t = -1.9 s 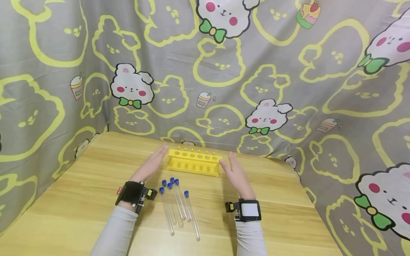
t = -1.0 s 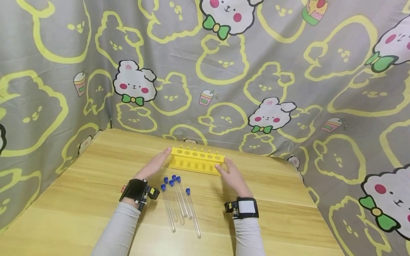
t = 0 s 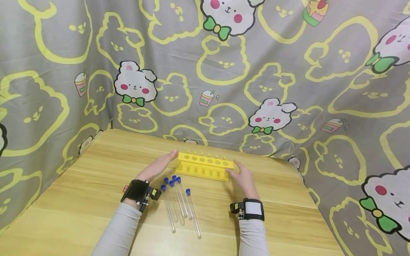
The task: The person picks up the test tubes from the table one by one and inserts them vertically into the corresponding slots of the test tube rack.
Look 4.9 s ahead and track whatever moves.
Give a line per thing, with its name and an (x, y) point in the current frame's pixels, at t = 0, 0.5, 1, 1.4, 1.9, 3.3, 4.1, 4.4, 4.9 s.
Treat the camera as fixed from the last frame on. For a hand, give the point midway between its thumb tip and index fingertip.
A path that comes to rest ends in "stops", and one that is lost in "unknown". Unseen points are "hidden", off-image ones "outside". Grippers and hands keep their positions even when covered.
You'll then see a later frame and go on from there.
clear test tube with blue cap: (168, 209) (168, 209) (168, 209) (168, 209) (168, 209) (157, 199) (165, 154) (178, 145) (185, 139)
left hand: (181, 152) (180, 151) (166, 153) (165, 182) (167, 195) (166, 183) (173, 141) (184, 131) (188, 128)

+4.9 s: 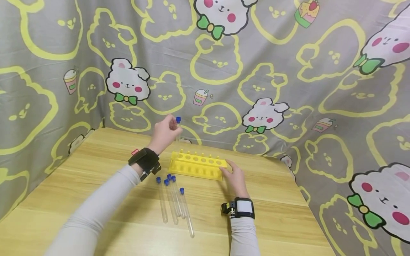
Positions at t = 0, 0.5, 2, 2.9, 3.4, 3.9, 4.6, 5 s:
clear test tube with blue cap: (178, 138) (179, 146) (180, 154) stops
clear test tube with blue cap: (162, 201) (162, 201) (162, 201) (162, 201) (162, 201) (163, 201) (154, 203) (155, 189)
left hand: (182, 127) (184, 136) (185, 147) (170, 159) (159, 182) (161, 186) (163, 185) (163, 171)

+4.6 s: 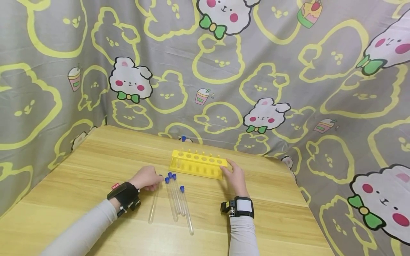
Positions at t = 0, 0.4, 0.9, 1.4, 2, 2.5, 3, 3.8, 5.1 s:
clear test tube with blue cap: (155, 200) (156, 186) (163, 169) (179, 153) (190, 146) (191, 148) (190, 153) stops
left hand: (163, 183) (164, 169) (168, 153) (185, 139) (195, 134) (198, 138) (197, 144) (195, 146) (172, 178)

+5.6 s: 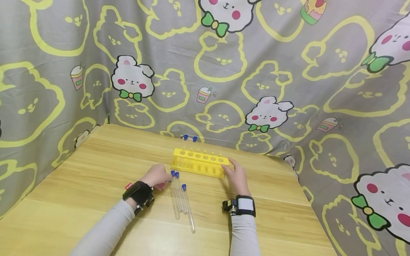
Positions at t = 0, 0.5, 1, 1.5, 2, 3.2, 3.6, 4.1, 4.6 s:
clear test tube with blue cap: (174, 198) (174, 199) (168, 197) (168, 187) (177, 176) (198, 146) (200, 145) (200, 149) (199, 153)
left hand: (173, 182) (175, 181) (175, 179) (176, 168) (183, 157) (204, 132) (207, 132) (207, 139) (208, 142)

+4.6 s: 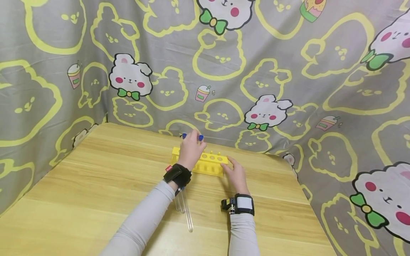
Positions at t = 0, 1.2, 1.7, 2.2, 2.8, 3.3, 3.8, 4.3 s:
clear test tube with blue cap: (177, 201) (177, 201) (177, 201) (177, 201) (177, 201) (177, 201) (174, 193) (173, 194)
left hand: (206, 141) (205, 143) (203, 146) (192, 153) (177, 170) (177, 172) stops

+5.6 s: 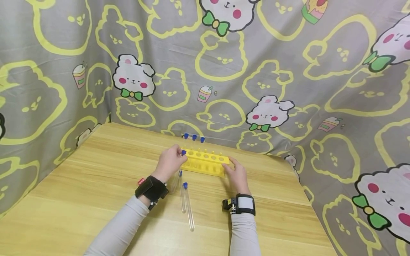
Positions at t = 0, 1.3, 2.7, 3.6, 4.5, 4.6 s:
clear test tube with blue cap: (178, 175) (207, 149) (209, 154) stops
left hand: (187, 157) (214, 136) (216, 142) (214, 146) (207, 151) (203, 151)

